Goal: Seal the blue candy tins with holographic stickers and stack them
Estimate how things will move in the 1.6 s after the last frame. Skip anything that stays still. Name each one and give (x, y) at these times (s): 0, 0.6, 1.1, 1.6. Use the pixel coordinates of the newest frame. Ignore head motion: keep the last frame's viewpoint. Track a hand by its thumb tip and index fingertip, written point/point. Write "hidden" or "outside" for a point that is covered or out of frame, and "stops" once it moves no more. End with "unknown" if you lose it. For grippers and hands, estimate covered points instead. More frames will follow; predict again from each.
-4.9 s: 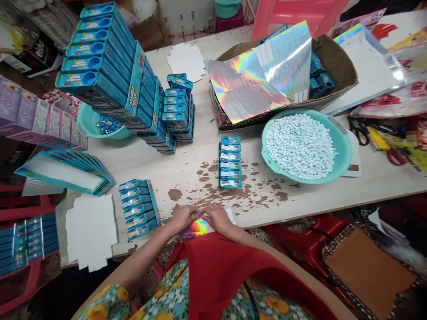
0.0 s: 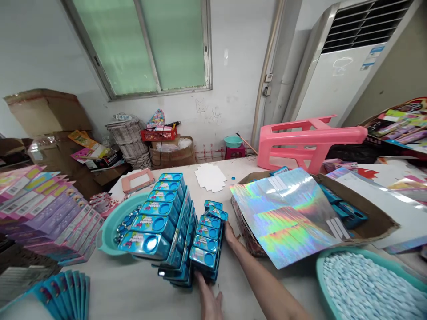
uneven stack of blue candy tins: (208, 240) outside outside outside
left hand: (195, 272)/(199, 270) (198, 310)/(213, 307) (231, 294)/(230, 289) outside

